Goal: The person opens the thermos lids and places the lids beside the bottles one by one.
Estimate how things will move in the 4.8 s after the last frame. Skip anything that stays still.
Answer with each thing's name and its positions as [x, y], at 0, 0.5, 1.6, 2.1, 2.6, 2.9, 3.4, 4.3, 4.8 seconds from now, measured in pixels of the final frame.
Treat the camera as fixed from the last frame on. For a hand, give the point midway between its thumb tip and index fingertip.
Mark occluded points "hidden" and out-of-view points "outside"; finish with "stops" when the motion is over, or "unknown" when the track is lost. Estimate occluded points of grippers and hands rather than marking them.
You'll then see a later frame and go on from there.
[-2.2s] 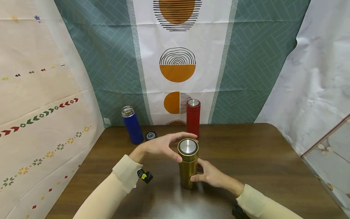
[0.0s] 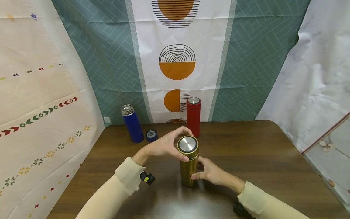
gold thermos bottle: [188, 172] [188, 172] [188, 172] [188, 170] [188, 169] [188, 168] [192, 161] [218, 142] [234, 130]
gold thermos lid: [188, 147] [187, 147] [187, 148] [186, 141] [184, 134] [182, 126] [177, 120] [196, 126] [207, 127]
left hand: [190, 148] [191, 149] [189, 149] [186, 140] [186, 133] [181, 125] [176, 119] [193, 125] [207, 125]
right hand: [187, 169] [187, 169] [186, 169] [186, 168] [186, 168] [186, 169] [190, 162] [216, 142] [231, 133]

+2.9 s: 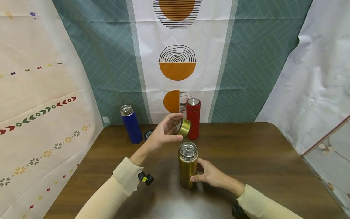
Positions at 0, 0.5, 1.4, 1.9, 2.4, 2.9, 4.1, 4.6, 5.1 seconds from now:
gold thermos bottle: [188, 170] [191, 163] [218, 143] [234, 132] [254, 122] [259, 119] [257, 121] stops
gold thermos lid: [183, 127] [177, 120] [196, 127] [207, 128] [223, 126] [228, 127] [233, 133] stops
left hand: [181, 126] [176, 120] [193, 126] [206, 126] [225, 125] [230, 127] [233, 134] [229, 126] [204, 127]
right hand: [185, 170] [189, 164] [215, 144] [231, 134] [253, 124] [258, 120] [256, 123] [262, 119] [229, 125]

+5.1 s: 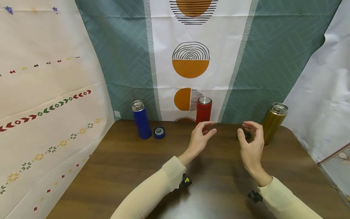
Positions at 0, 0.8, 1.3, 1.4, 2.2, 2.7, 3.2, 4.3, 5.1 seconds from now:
red thermos bottle: [203, 116] [203, 116] [203, 116] [203, 116] [203, 116] [203, 116] [203, 116] [200, 118] [194, 120]
left hand: [214, 127] [187, 134] [189, 125] [189, 124] [193, 117] [196, 114] [199, 111] [202, 112] [199, 112]
right hand: [241, 126] [218, 134] [216, 127] [216, 125] [212, 116] [210, 110] [208, 106] [208, 104] [205, 104]

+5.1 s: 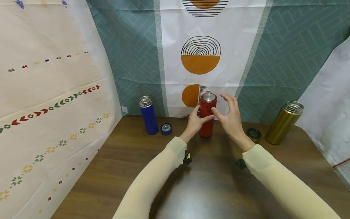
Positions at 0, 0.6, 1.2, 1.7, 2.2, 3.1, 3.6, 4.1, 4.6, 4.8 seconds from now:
red thermos bottle: [207, 122] [208, 126] [208, 136] [207, 146] [205, 152] [203, 157] stops
red thermos lid: [208, 100] [210, 105] [210, 114] [210, 123] [208, 130] [206, 135] stops
left hand: [207, 110] [209, 115] [209, 124] [208, 134] [206, 139] [204, 145] stops
right hand: [215, 101] [216, 105] [215, 110] [210, 120] [207, 127] [204, 134] stops

